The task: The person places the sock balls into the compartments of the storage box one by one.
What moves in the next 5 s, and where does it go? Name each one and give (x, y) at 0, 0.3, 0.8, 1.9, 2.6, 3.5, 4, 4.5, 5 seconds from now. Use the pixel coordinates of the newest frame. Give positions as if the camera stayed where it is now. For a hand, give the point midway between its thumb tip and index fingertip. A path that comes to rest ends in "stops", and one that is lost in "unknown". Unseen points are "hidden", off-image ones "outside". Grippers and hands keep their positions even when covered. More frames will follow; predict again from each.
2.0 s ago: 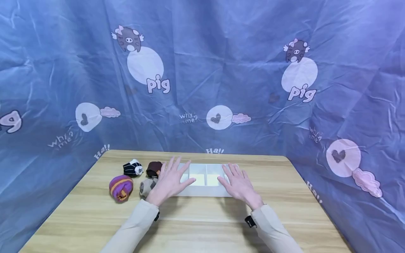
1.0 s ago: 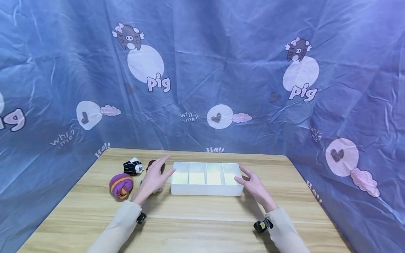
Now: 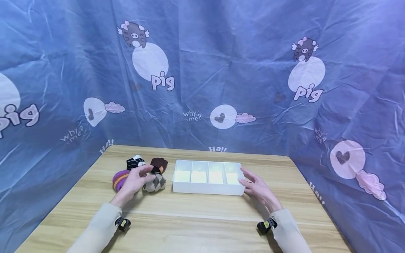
gray argyle sock ball: (154, 183) (154, 183) (156, 184) (158, 179) (163, 168) (174, 166) (177, 165) (181, 166) (183, 169)
left hand: (156, 174) (158, 178) (161, 182) (162, 172) (165, 165) (175, 163) (177, 162) (181, 164) (185, 166)

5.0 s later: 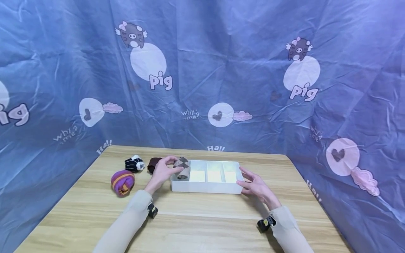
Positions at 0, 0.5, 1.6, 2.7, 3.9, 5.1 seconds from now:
left hand: (184, 165) (183, 167) (172, 166) (148, 167) (124, 173) (132, 179)

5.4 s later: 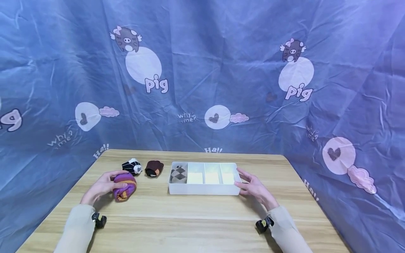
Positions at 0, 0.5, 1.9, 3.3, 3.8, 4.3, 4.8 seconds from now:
purple and orange sock ball: (124, 186) (128, 179) (155, 168) (179, 164) (188, 166) (192, 168) (194, 170)
left hand: (129, 180) (131, 172) (157, 162) (181, 160) (191, 162) (195, 164) (198, 165)

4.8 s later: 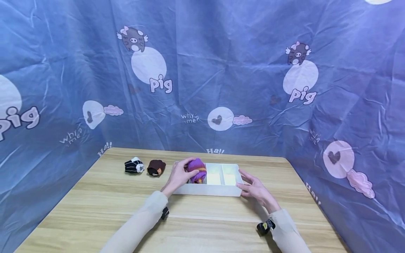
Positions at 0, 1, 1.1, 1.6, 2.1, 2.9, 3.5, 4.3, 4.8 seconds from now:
left hand: (201, 166) (198, 168) (196, 167) (182, 164) (168, 161) (160, 162) (163, 166) (164, 164) (166, 160)

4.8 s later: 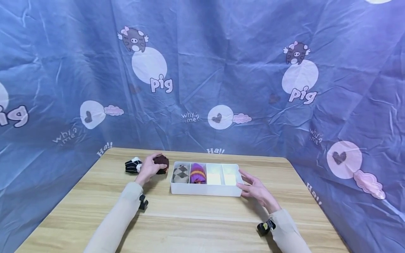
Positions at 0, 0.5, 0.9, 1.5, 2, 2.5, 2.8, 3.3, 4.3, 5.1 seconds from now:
dark brown sock ball: (161, 164) (166, 160) (170, 158) (177, 157) (186, 159) (198, 163) (204, 166) (211, 170) (213, 176) (214, 176)
left hand: (166, 160) (172, 155) (175, 152) (182, 152) (191, 153) (203, 159) (210, 161) (218, 165) (219, 167) (208, 167)

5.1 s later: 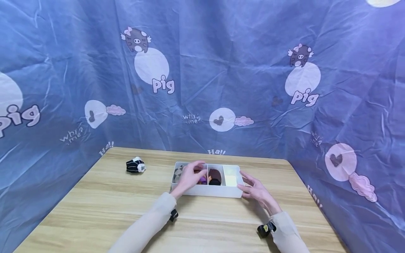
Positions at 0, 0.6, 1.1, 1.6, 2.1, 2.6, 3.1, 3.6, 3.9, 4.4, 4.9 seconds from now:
left hand: (209, 168) (192, 163) (179, 163) (165, 163) (150, 160) (141, 158) (133, 159) (132, 159) (131, 160) (134, 160) (137, 163)

